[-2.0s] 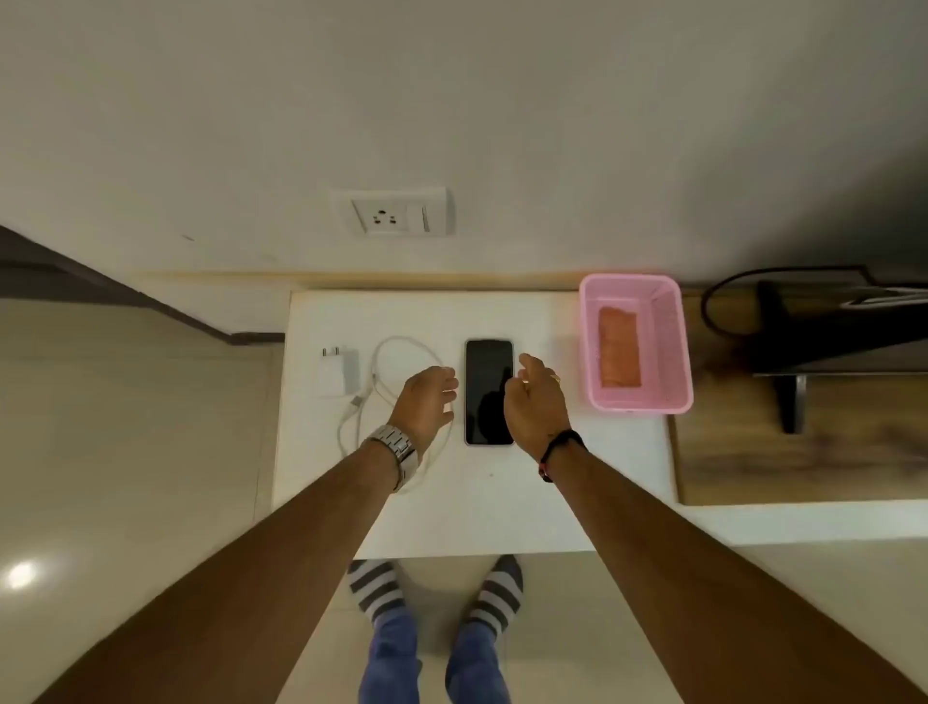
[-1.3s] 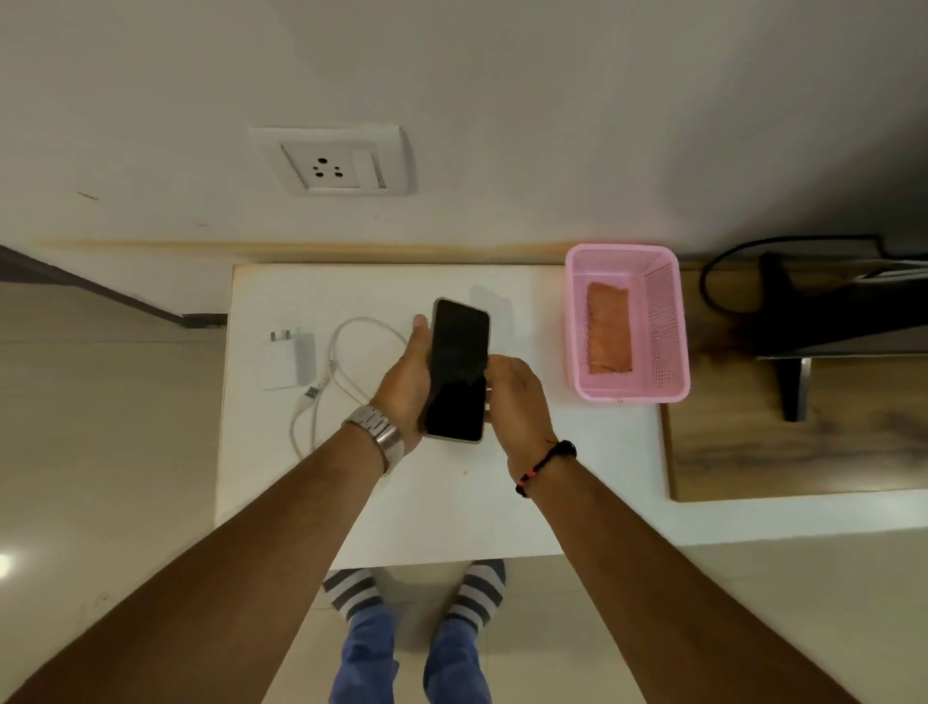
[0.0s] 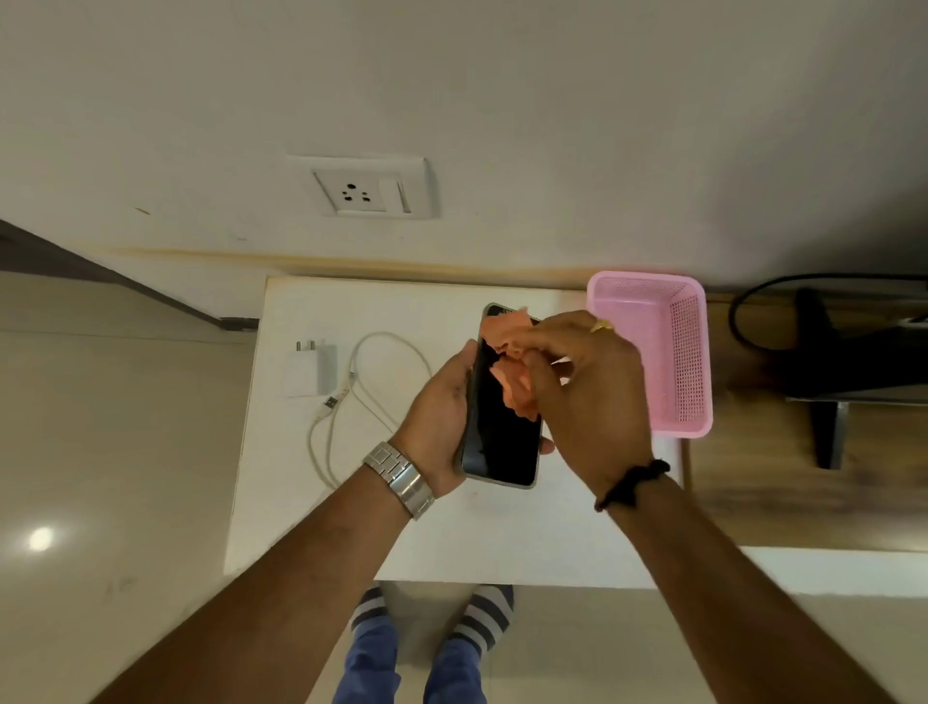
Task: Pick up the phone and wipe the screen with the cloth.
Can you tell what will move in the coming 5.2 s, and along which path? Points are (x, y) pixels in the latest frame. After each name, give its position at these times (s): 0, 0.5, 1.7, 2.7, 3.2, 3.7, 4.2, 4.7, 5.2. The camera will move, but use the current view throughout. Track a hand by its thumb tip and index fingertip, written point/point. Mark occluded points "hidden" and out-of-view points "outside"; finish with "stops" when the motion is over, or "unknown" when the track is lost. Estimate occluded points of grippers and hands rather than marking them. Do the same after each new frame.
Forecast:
black smartphone: (502, 404) (490, 424) (439, 403) (437, 400) (430, 386) (441, 381) (442, 423) (440, 442) (434, 407)
orange cleaning cloth: (510, 359) (492, 320) (394, 383) (438, 358) (416, 466) (386, 457) (395, 378) (430, 314) (388, 456)
left hand: (484, 344)/(536, 362) (461, 361)/(517, 377) (404, 349)/(469, 376) (397, 343)/(466, 355) (375, 336)/(457, 337) (391, 343)/(474, 354) (413, 376)/(471, 392) (410, 379)/(471, 394) (383, 359)/(467, 378)
right hand: (533, 353)/(512, 336) (529, 350)/(507, 347) (418, 440)/(396, 419) (456, 404)/(448, 394) (459, 526)/(417, 493) (419, 554)/(402, 507) (415, 429)/(397, 411) (455, 329)/(434, 339) (424, 493)/(411, 494)

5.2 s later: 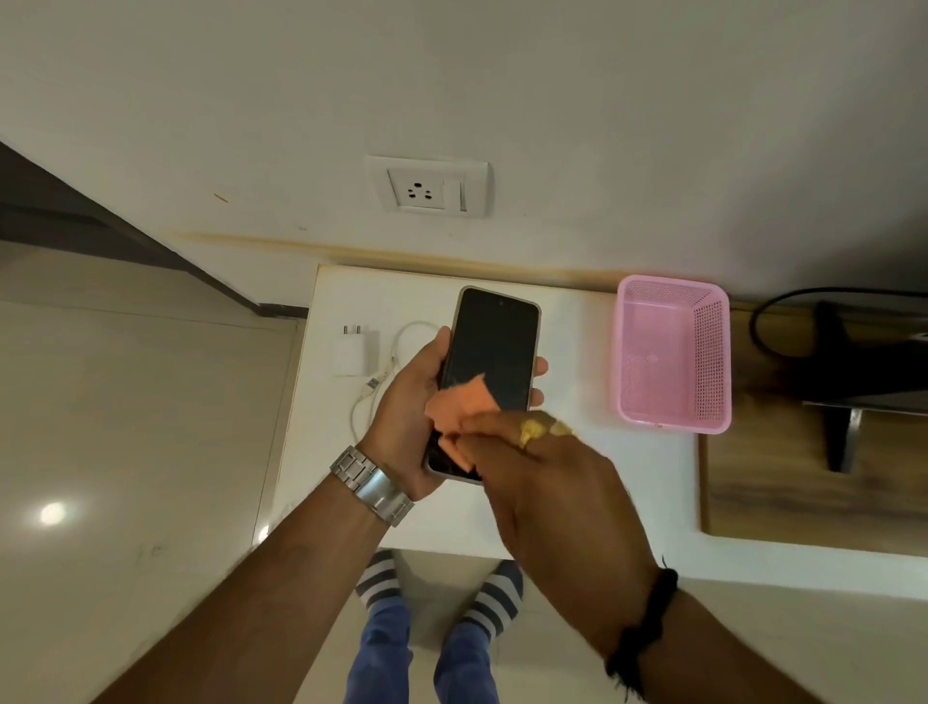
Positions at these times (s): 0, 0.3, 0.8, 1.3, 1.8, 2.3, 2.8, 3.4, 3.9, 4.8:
black smartphone: (487, 382) (485, 371) (494, 378) (470, 364) (496, 386) (499, 426) (483, 393) (503, 389) (505, 385) (507, 423)
orange cleaning cloth: (460, 414) (485, 384) (482, 402) (469, 409) (457, 377) (498, 307) (507, 342) (523, 327) (477, 357) (495, 300)
left hand: (443, 338)/(517, 358) (444, 325)/(511, 340) (458, 332)/(522, 344) (428, 325)/(499, 330) (467, 349)/(523, 374) (471, 366)/(528, 386) (441, 337)/(507, 352) (472, 335)/(528, 353) (478, 341)/(523, 364) (489, 361)/(534, 374)
right hand: (490, 447)/(471, 452) (506, 445)/(495, 431) (516, 475)/(492, 453) (511, 461)/(466, 434) (467, 430)/(459, 417) (516, 326)/(503, 345) (529, 379)/(517, 383) (548, 366)/(539, 368) (490, 401)/(479, 406) (517, 327)/(488, 320)

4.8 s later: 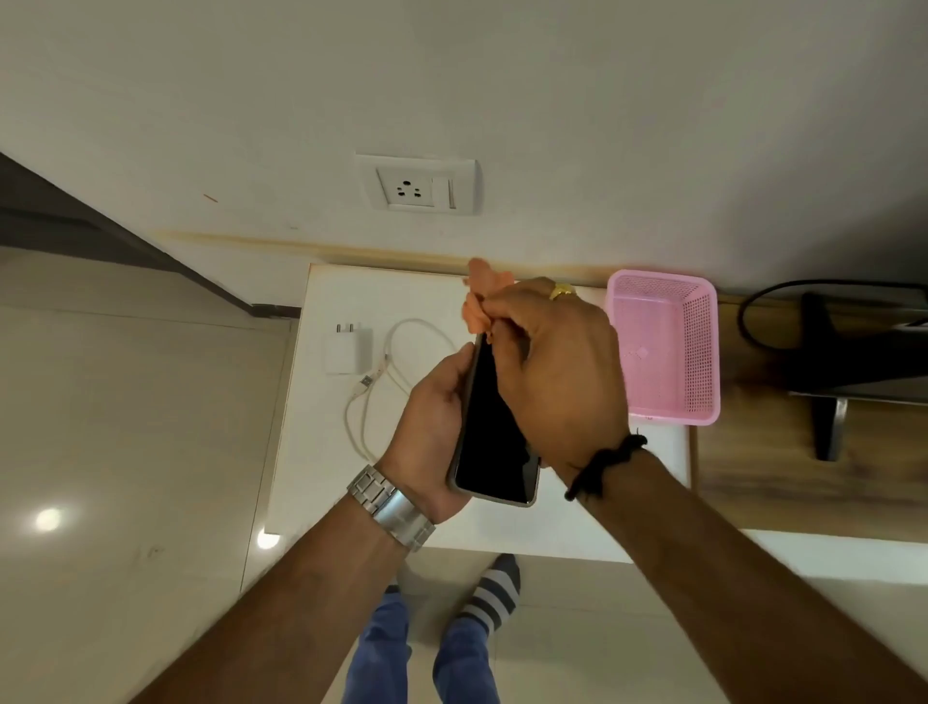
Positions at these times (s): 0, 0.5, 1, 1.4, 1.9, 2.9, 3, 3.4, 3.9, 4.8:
black smartphone: (497, 414) (479, 366) (478, 379) (480, 392) (485, 394) (492, 428) (493, 416) (483, 411) (477, 402) (488, 376)
orange cleaning cloth: (483, 293) (445, 422) (485, 358) (484, 367) (510, 307) (473, 312) (492, 287) (477, 296) (516, 312) (448, 348)
left hand: (479, 353)/(523, 366) (433, 327)/(500, 334) (437, 336)/(505, 345) (444, 342)/(510, 352) (453, 341)/(513, 355) (477, 369)/(524, 387) (472, 357)/(524, 377) (456, 347)/(515, 362) (447, 347)/(513, 364) (461, 335)/(510, 350)
right hand: (505, 319)/(477, 312) (469, 508)/(451, 478) (515, 411)/(499, 399) (532, 424)/(500, 406) (541, 332)/(522, 333) (501, 338)/(483, 342) (519, 306)/(496, 311) (508, 330)/(495, 337) (548, 342)/(529, 342) (459, 400)/(447, 383)

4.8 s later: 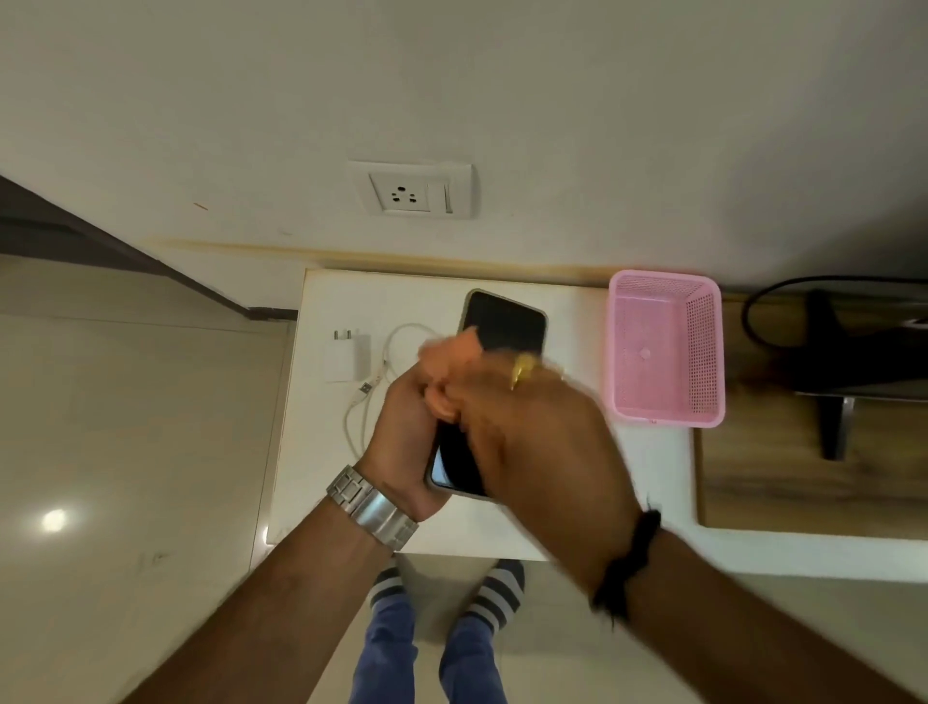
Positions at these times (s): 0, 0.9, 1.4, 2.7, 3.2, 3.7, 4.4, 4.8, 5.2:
black smartphone: (489, 392) (489, 386) (491, 373) (498, 409) (500, 389) (509, 386) (510, 425) (508, 422) (495, 411)
orange cleaning cloth: (447, 367) (499, 376) (463, 421) (531, 330) (509, 412) (498, 448) (508, 320) (539, 317) (493, 448)
left hand: (460, 350)/(511, 364) (452, 335)/(517, 346) (445, 334)/(514, 349) (461, 353)/(526, 368) (459, 340)/(528, 351) (465, 344)/(544, 350) (495, 363)/(536, 385) (475, 367)/(541, 384) (463, 362)/(529, 381)
right hand: (459, 421)/(446, 403) (526, 432)/(506, 409) (492, 498)/(476, 468) (562, 369)/(546, 365) (544, 468)/(519, 443) (526, 557)/(510, 508) (529, 345)/(508, 349) (566, 339)/(544, 338) (521, 520)/(509, 502)

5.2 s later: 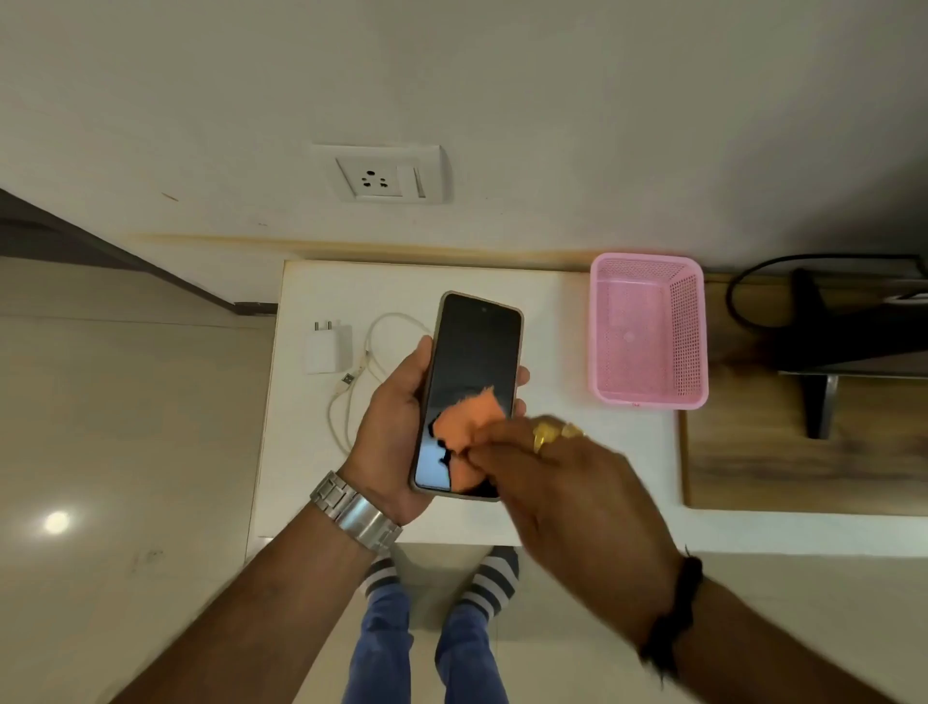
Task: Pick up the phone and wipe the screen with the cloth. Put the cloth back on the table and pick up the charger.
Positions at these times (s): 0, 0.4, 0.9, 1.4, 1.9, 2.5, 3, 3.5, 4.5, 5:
black smartphone: (470, 395) (474, 394) (489, 393) (484, 392) (483, 374) (499, 366) (480, 332) (481, 351) stops
orange cleaning cloth: (465, 431) (477, 399) (464, 350) (506, 302) (461, 414) (519, 310) (486, 450) (531, 385) (516, 376) (536, 389)
left hand: (435, 346)/(504, 364) (439, 347)/(506, 366) (458, 343)/(506, 367) (448, 336)/(512, 350) (442, 331)/(510, 349) (469, 322)/(525, 333) (476, 302)/(480, 314) (484, 337)/(469, 343) (513, 348)/(503, 347) (545, 362)/(545, 362)
right hand: (494, 503)/(482, 485) (514, 466)/(489, 441) (489, 399)/(480, 397) (542, 335)/(525, 331) (489, 482)/(476, 463) (544, 329)/(530, 329) (500, 468)/(487, 457) (540, 398)/(531, 380) (548, 409)/(551, 400) (530, 407)/(528, 419)

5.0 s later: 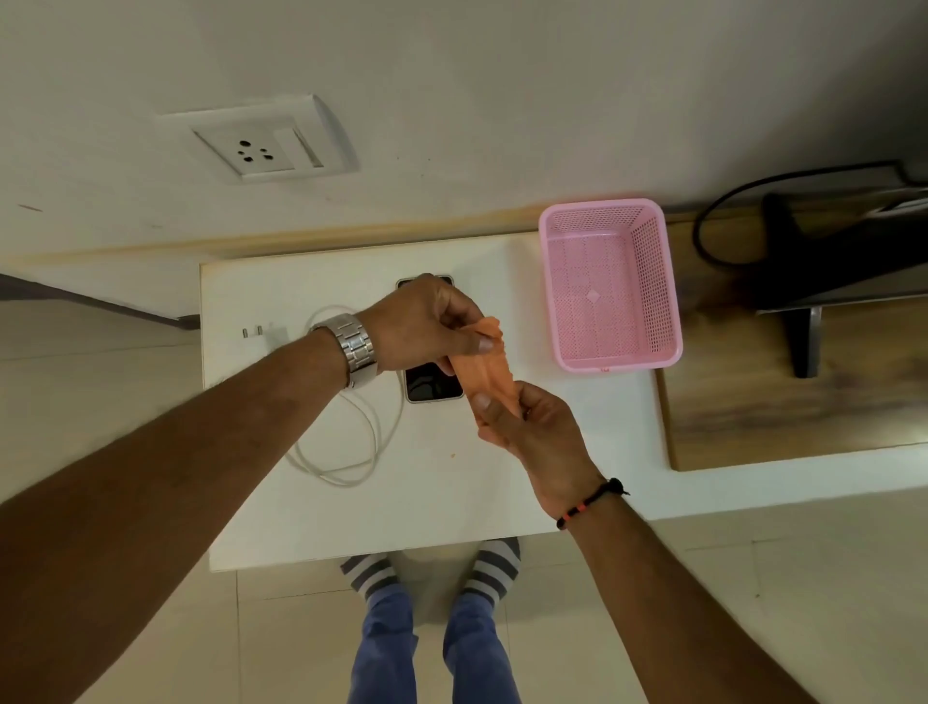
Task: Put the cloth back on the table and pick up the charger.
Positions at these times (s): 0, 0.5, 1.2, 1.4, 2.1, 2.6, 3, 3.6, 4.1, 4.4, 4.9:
orange cleaning cloth: (486, 372) (503, 337) (501, 329) stops
white charger plug: (255, 345) (255, 345) (255, 345) (255, 345) (255, 345) (255, 345) (244, 357) (174, 340) (150, 338) (181, 317) (174, 307)
white USB cable: (348, 414) (348, 414) (348, 414) (348, 414) (348, 414) (348, 414) (348, 414) (360, 373) (323, 362) (271, 377) (269, 386)
left hand: (491, 340)/(492, 341) (504, 300)/(503, 288) (488, 302)/(503, 302) (492, 308)/(501, 293) (232, 375)/(244, 375) (227, 345)/(238, 356) (247, 344)/(223, 349) (157, 334)/(168, 336) (119, 328)/(144, 329) (135, 306)/(185, 318) (143, 295)/(166, 302)
right hand: (480, 393)/(482, 406) (506, 376)/(506, 380) (504, 369)/(503, 357) (514, 361)/(492, 356) (375, 392)/(372, 393) (275, 366)/(281, 370) (267, 356)/(254, 365) (247, 413)/(275, 419) (222, 413)/(234, 428) (169, 369)/(172, 392) (183, 351)/(192, 373)

